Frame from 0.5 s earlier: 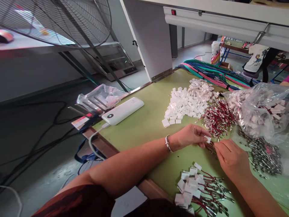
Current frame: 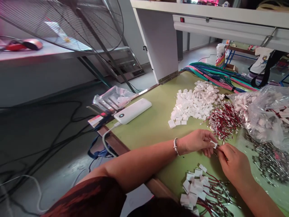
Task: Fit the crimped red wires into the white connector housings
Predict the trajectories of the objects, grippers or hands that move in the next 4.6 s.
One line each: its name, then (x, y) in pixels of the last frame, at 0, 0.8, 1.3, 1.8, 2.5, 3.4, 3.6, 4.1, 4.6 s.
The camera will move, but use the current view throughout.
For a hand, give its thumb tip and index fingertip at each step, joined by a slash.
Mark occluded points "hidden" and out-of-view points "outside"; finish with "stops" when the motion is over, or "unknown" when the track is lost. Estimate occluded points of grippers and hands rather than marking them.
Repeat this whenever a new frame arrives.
white connector housing: (214, 144) (203, 165) (203, 165) (203, 165) (203, 165) hidden hidden hidden hidden
white connector housing: hidden hidden (204, 132) (209, 140) (208, 148) (204, 165) stops
crimped red wire: (218, 148) (215, 172) (215, 172) (215, 172) hidden hidden hidden hidden hidden
crimped red wire: hidden hidden (217, 143) (215, 146) (213, 151) (215, 173) stops
left hand: (218, 147)/(218, 145) (191, 128)/(191, 127) (204, 135)/(205, 135) (210, 138)/(213, 138) (208, 149)/(205, 142) (197, 124)/(192, 123) (197, 133)/(196, 130) (207, 134)/(212, 127) (213, 142)/(214, 141)
right hand: (220, 149)/(219, 155) (216, 142)/(216, 146) (220, 147)/(220, 151) (217, 149)/(218, 156) (213, 155)/(212, 163) (218, 145)/(218, 147) (219, 146)/(218, 148) (221, 146)/(222, 154) (219, 148)/(223, 158)

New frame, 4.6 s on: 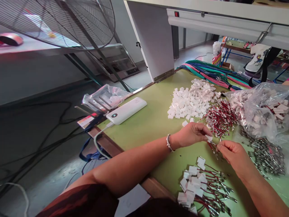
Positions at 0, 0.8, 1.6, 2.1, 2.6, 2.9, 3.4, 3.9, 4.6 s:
white connector housing: (209, 138) (210, 142) (200, 161) (200, 161) (200, 161) (200, 161) (200, 161) (200, 161) hidden
white connector housing: hidden hidden (192, 121) (200, 131) (205, 137) (204, 141) (203, 142) (207, 143) (195, 154)
crimped red wire: (215, 144) (213, 145) (212, 168) (212, 168) (212, 168) (212, 168) (212, 168) hidden hidden
crimped red wire: hidden hidden hidden (211, 138) (212, 140) (210, 143) (209, 144) (210, 145) (205, 164)
left hand: (209, 140)/(210, 138) (212, 143)/(214, 142) (186, 131)/(187, 130) (201, 133)/(205, 129) (203, 139)/(210, 133) (203, 143)/(208, 139) (205, 143)/(209, 142) (210, 142)/(206, 146) (191, 122)/(185, 121)
right hand: (216, 145)/(220, 155) (212, 146)/(214, 154) (213, 142)/(214, 145) (216, 142)/(216, 144) (217, 142)/(214, 143) (218, 143)/(221, 151) (214, 146)/(216, 153) (214, 144)/(215, 150) (214, 143)/(214, 146)

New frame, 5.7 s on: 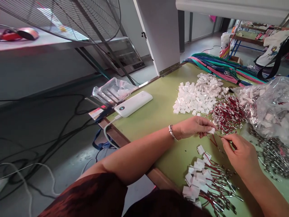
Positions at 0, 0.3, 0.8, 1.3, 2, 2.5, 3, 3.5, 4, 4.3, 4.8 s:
white connector housing: (212, 131) (212, 133) (215, 143) (207, 157) (207, 157) (207, 157) (207, 157) (207, 157) hidden hidden hidden
white connector housing: hidden hidden hidden hidden (207, 125) (211, 129) (212, 129) (215, 138) (207, 161) (203, 148) (203, 148)
white connector housing: hidden hidden hidden hidden hidden hidden hidden hidden hidden (197, 115) (208, 127)
crimped red wire: (221, 137) (220, 136) (218, 147) (217, 164) (217, 164) hidden hidden hidden hidden hidden hidden
crimped red wire: hidden hidden hidden (213, 137) (219, 138) (216, 138) (218, 140) (218, 142) (213, 163) (214, 152) (214, 152)
crimped red wire: hidden hidden hidden hidden (213, 139) (213, 139) (213, 139) (213, 139) (213, 139) (216, 140) (221, 138)
left hand: (213, 131)/(217, 132) (215, 135)/(217, 135) (218, 144)/(220, 145) (201, 117)/(198, 115) (208, 126)/(207, 125) (213, 128)/(216, 128) (213, 129)/(215, 127) (218, 141)/(216, 138) (198, 112)/(197, 111) (197, 117)/(197, 116) (211, 125)/(213, 125)
right hand: (225, 139)/(224, 142) (225, 139)/(225, 145) (221, 146)/(220, 153) (216, 142)/(217, 145) (221, 142)/(222, 149) (220, 142)/(222, 153) (219, 141)/(218, 151) (217, 146)/(219, 155) (213, 148)/(214, 156) (219, 141)/(219, 145) (222, 140)/(221, 143)

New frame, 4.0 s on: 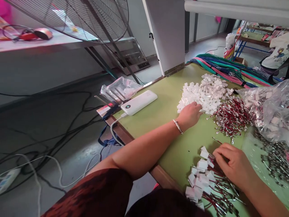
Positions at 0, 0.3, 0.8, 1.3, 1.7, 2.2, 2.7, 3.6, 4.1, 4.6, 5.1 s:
white connector housing: (210, 163) (206, 149) (206, 149) (206, 149) hidden hidden hidden hidden hidden hidden hidden
white connector housing: hidden (201, 115) (212, 128) (218, 133) (219, 139) (222, 140) hidden hidden hidden hidden hidden
crimped red wire: (217, 165) (218, 153) (218, 153) (218, 153) hidden hidden hidden hidden hidden hidden hidden
crimped red wire: (218, 141) (219, 141) (226, 140) (221, 142) (224, 144) (226, 143) hidden hidden hidden hidden hidden
crimped red wire: hidden hidden hidden hidden hidden hidden hidden (239, 134) (238, 131) (229, 128) (222, 126)
left hand: (202, 113)/(201, 111) (201, 118)/(201, 117) (215, 126)/(217, 126) (218, 133)/(220, 132) (223, 143)/(219, 139) (225, 142)/(220, 138) (218, 150)/(212, 154) (221, 143)/(219, 147) (221, 131)/(222, 135) (222, 140)/(235, 135) (221, 131)/(218, 134)
right hand: (217, 150)/(217, 157) (223, 143)/(223, 146) (226, 141)/(225, 145) (222, 144)/(224, 154) (223, 145)/(228, 156) (225, 144)/(225, 153) (220, 155)/(219, 162) (239, 135)/(235, 135) (247, 132)/(243, 136) (228, 142)/(220, 138) (257, 144)/(261, 149)

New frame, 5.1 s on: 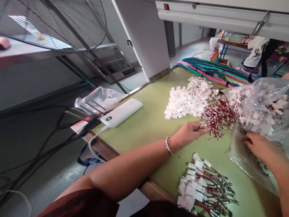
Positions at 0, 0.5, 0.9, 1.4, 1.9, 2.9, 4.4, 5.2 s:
crimped red wire: (204, 128) (207, 135) (209, 142) (203, 144) (206, 149) stops
crimped red wire: hidden hidden hidden hidden (204, 126) (209, 138) hidden (205, 146)
small metal terminal: hidden (215, 137) (213, 142) (212, 147) (214, 155) stops
left hand: (208, 132)/(206, 135) (211, 139)/(213, 139) (207, 141)/(212, 144) (203, 127)/(209, 125) (203, 127)/(205, 135) (208, 139)/(207, 145) (209, 139)/(219, 135) (206, 132)/(207, 135)
right hand: (244, 139)/(248, 143) (218, 140)/(216, 141) (216, 144)/(216, 150) (217, 145)/(215, 148) (246, 134)/(245, 131) (216, 144)/(211, 143) (214, 140)/(212, 143) (224, 130)/(224, 132)

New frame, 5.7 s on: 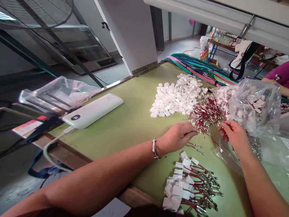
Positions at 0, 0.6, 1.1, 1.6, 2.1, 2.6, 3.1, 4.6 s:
crimped red wire: (198, 131) (200, 134) (195, 128) (195, 128) (192, 127) (198, 135) (199, 138) (199, 139)
left hand: (196, 132)/(199, 134) (196, 135)/(200, 136) (197, 129)/(196, 135) (197, 128)/(195, 135) (196, 129)/(192, 134) (199, 136)/(195, 142) (197, 139)/(195, 145) (198, 140)/(192, 147)
right hand: (221, 124)/(220, 128) (205, 136)/(201, 137) (216, 137)/(219, 144) (208, 138)/(206, 142) (228, 137)/(229, 139) (205, 138)/(201, 139) (205, 142)/(200, 146) (204, 141)/(199, 144)

